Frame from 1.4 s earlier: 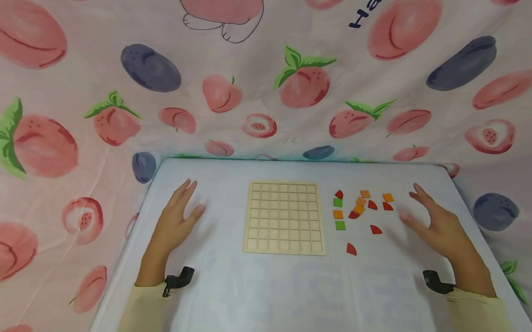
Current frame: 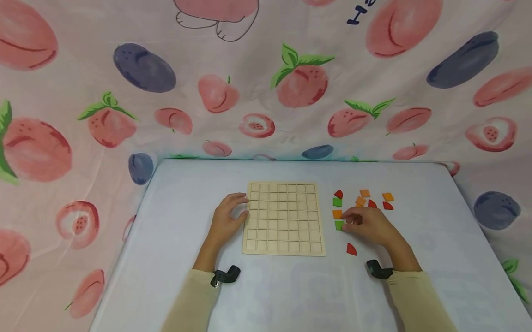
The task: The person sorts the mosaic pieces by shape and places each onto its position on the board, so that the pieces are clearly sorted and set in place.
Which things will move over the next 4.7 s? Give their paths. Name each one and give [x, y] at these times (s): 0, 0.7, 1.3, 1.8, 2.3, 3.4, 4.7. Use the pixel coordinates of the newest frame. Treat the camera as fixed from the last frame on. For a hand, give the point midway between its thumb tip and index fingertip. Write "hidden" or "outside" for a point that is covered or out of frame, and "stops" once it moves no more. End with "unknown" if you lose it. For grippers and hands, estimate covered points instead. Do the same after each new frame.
green square tile: [339, 225] [341, 225] [335, 219] [316, 212] [292, 207] [256, 202] [254, 204]
right hand: [343, 223] [342, 226] [338, 218] [320, 210] [295, 206] [260, 200] [258, 202]

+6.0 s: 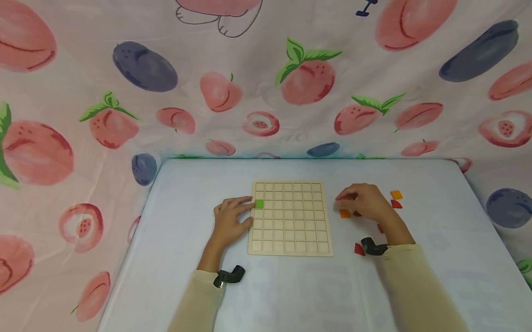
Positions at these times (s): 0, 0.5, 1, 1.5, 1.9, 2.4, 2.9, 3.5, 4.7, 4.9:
orange square tile: [344, 213] [344, 213] [344, 214] [342, 212] [321, 207] [295, 206] [278, 205] [268, 204] stops
right hand: [337, 202] [344, 211] [346, 212] [345, 210] [325, 203] [299, 203] [282, 202] [271, 201] [275, 201] [280, 201]

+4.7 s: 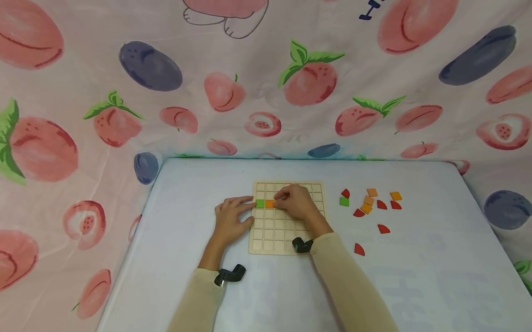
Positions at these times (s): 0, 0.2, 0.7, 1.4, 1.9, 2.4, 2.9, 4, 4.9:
green square tile: [344, 201] [344, 201] [344, 201] [344, 201] [344, 201] [345, 202] [347, 203] [329, 202] [292, 203]
right hand: [275, 201] [281, 201] [303, 196] [343, 199] [346, 201] [348, 202] [350, 204] [332, 200] [295, 201]

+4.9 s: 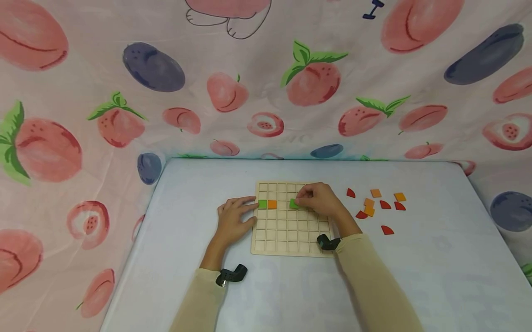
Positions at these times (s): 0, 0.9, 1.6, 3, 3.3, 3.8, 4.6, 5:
green square tile: [294, 204] [282, 204] stops
right hand: [297, 201] [284, 201] [285, 202] [341, 201] [358, 205] [372, 209] [371, 211] [366, 206]

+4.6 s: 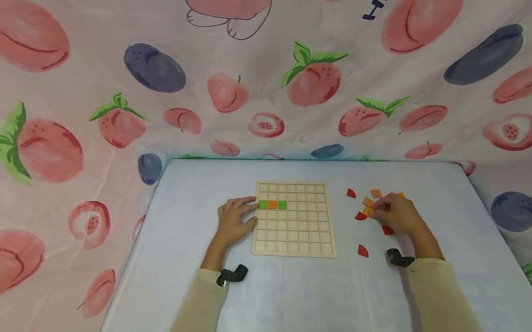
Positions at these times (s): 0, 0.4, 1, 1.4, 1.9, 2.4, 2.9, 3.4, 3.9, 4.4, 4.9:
orange square tile: [369, 211] [361, 207] [329, 203] [311, 203] [295, 204] stops
right hand: [372, 211] [366, 206] [334, 202] [316, 201] [299, 202] [296, 203] [295, 203] [294, 204] [295, 205] [296, 203] [300, 202]

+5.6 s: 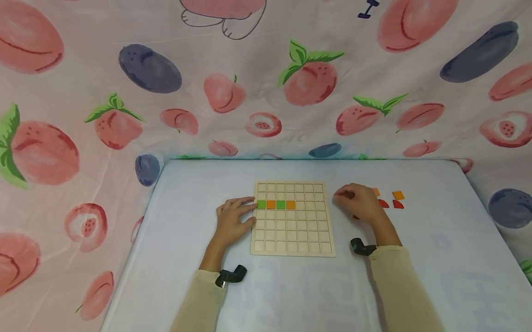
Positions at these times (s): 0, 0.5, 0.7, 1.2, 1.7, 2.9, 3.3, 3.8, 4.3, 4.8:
pale orange square tile: hidden hidden hidden [366, 201] [366, 202] [328, 200] [312, 202] [302, 203] stops
right hand: [336, 197] [360, 196] [367, 196] [368, 200] [369, 202] [332, 200] [316, 201] [306, 201] stops

